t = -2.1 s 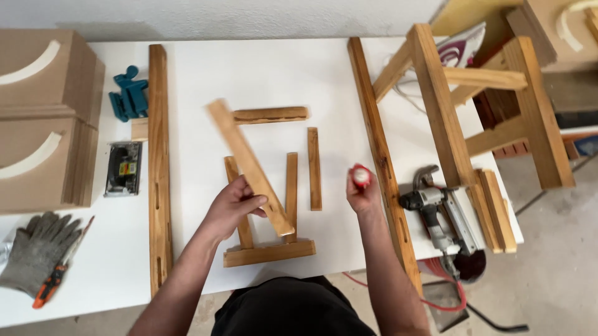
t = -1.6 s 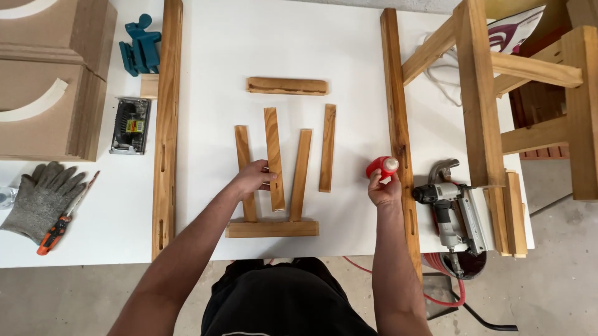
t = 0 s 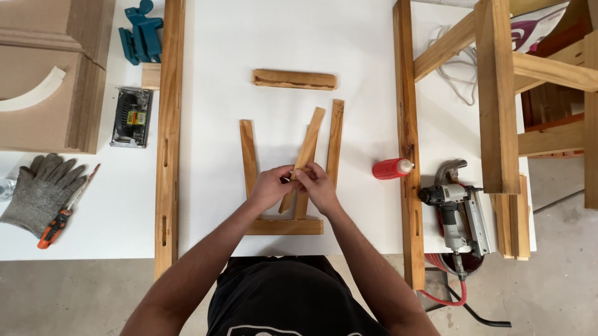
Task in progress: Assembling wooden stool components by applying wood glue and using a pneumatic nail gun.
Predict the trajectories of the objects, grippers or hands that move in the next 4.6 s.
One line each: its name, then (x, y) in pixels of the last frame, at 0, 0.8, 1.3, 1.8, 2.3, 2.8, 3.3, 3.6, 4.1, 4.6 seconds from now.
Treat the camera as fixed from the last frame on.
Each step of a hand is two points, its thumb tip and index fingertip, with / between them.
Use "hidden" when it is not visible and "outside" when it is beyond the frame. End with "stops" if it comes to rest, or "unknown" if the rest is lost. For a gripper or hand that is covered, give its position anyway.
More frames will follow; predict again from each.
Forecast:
flat wooden slat: (303, 159) (286, 167) (287, 169) (287, 170) stops
left hand: (298, 181)/(298, 166) (288, 182)/(281, 170) (289, 185)/(281, 173) (289, 185)/(281, 174) (287, 188)/(280, 182) (284, 189)/(277, 198) (294, 192)/(279, 177) (294, 192)/(279, 178) stops
right hand: (297, 172)/(302, 167) (309, 240)/(314, 219) stops

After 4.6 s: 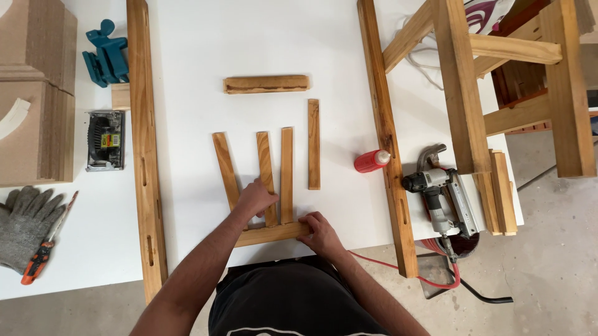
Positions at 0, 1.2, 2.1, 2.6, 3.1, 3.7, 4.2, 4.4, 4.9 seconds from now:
left hand: (280, 198)/(260, 187) (263, 161)/(253, 155) (228, 190)/(221, 186) (248, 196)/(248, 195) (279, 185)/(259, 171) (275, 185)/(258, 165) stops
right hand: (298, 239)/(301, 221) (309, 231)/(312, 215) (313, 203)/(313, 202) (399, 212)/(390, 214) (308, 243)/(312, 220) (305, 240)/(307, 221) stops

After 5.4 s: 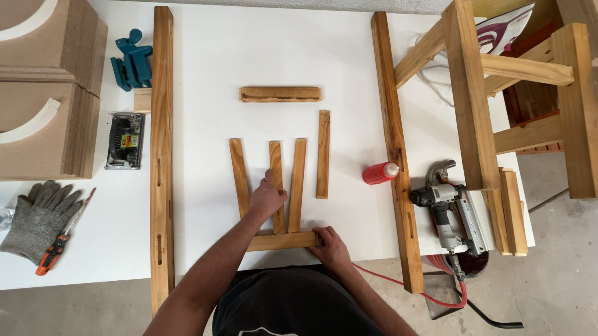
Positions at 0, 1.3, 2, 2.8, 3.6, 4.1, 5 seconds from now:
red glue bottle: (379, 174) (381, 173) (445, 201) (382, 281) (381, 275) (405, 263) (376, 220)
flat wooden slat: (278, 186) (276, 172) stops
flat wooden slat: (323, 154) (327, 153) (297, 180) (284, 219) (281, 224) (289, 216) (270, 174)
left hand: (285, 193)/(268, 172) (334, 174)/(318, 156) (302, 178)/(305, 181) (294, 214)/(292, 226) (289, 219)/(288, 230) (294, 211)/(296, 219) (293, 189)/(295, 186)
right hand: (311, 250)/(313, 230) (402, 163)/(372, 173) (425, 206)/(436, 178) (405, 316)/(397, 249) (412, 298)/(395, 240) (430, 285)/(418, 229) (392, 217)/(376, 199)

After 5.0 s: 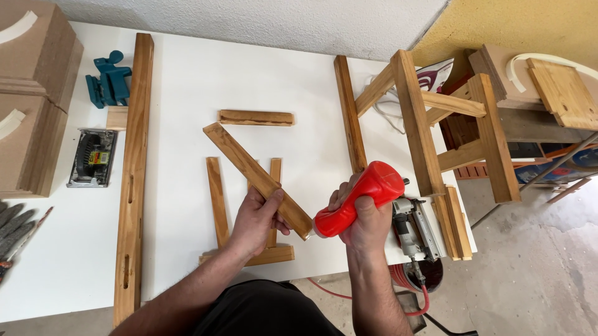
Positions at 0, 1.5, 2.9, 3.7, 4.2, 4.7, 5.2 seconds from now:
red glue bottle: (360, 199) (355, 207) (342, 201) stops
flat wooden slat: (259, 180) (237, 177) (232, 187) (240, 195) (235, 198) (234, 202) (236, 205)
left hand: (281, 192)/(281, 191) (273, 200)/(256, 193) (239, 191)/(225, 187) (242, 202)/(234, 197) (241, 263)/(227, 223) (241, 268)/(230, 234) (243, 267)/(232, 236)
right hand: (370, 198)/(356, 190) (378, 206)/(350, 194) (348, 198)/(341, 197) (238, 190)/(252, 187) (227, 196)/(244, 182) (225, 200)/(241, 187) (227, 204)/(243, 189)

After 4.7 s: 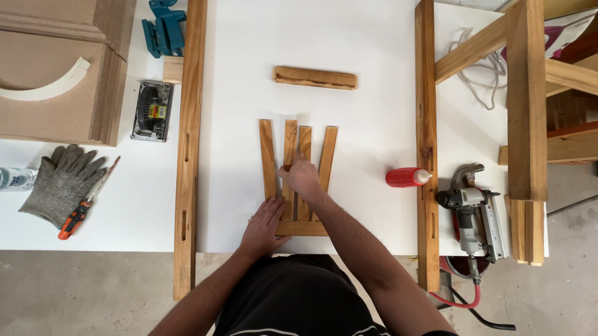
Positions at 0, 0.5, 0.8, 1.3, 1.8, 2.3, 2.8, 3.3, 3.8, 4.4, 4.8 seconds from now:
flat wooden slat: (305, 154) (305, 154) (305, 154) (305, 154) (305, 154) (305, 154) (305, 154) (305, 154) (305, 154) (305, 154) (315, 173)
left hand: (292, 238)/(284, 204) (294, 237)/(286, 206) (293, 237)/(286, 207) (292, 237)/(288, 210) (292, 237)/(289, 209) (295, 236)/(286, 206) (270, 166)/(263, 155) (310, 74)/(312, 60) (297, 77)/(301, 70) (268, 196)/(260, 197) (263, 237)/(259, 219)
right hand: (282, 170)/(298, 157) (283, 174)/(300, 158) (282, 176)/(299, 164) (280, 175)/(299, 167) (301, 168)/(314, 160) (334, 147)/(323, 143) (364, 185)/(366, 202) (389, 200)/(386, 209) (396, 173)/(413, 173) (343, 207)/(346, 206) (340, 242)/(339, 221)

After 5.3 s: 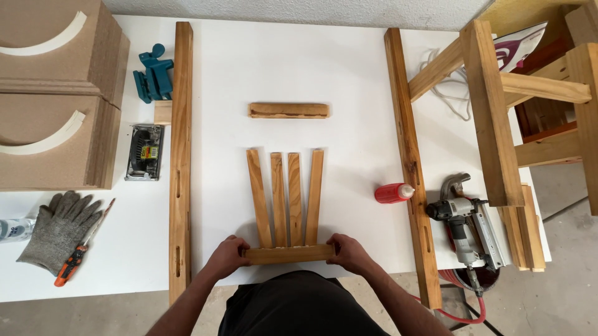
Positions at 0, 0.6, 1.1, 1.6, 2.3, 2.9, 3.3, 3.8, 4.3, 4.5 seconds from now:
flat wooden slat: (294, 199) (295, 198) (292, 199) (294, 197) (310, 182) hidden hidden hidden hidden hidden
flat wooden slat: (278, 199) (278, 198) (277, 199) (280, 196) (294, 177) (289, 207) (292, 214) (294, 205) (292, 213) (291, 213)
wooden rail with two splayed slats: (288, 254) (289, 253) (287, 254) (288, 252) (289, 213) (283, 216) (281, 219) (282, 217) (293, 229) (293, 229)
left hand: (251, 264)/(249, 252) (251, 261)/(248, 249) (275, 243)/(285, 262) (279, 239)/(282, 253) (285, 216)/(288, 218) (256, 215)/(255, 202) (255, 224)/(256, 213) (257, 221)/(254, 207) (281, 236)/(276, 222) (285, 218)/(284, 216)
right hand: (328, 263)/(328, 247) (327, 262)/(329, 244) (278, 161)/(276, 151) (282, 152)/(283, 149) (318, 157)/(314, 149) (303, 220)/(296, 217) (302, 230)/(299, 227) (304, 224)/(302, 218) (306, 225)/(303, 217) (311, 222)/(308, 213)

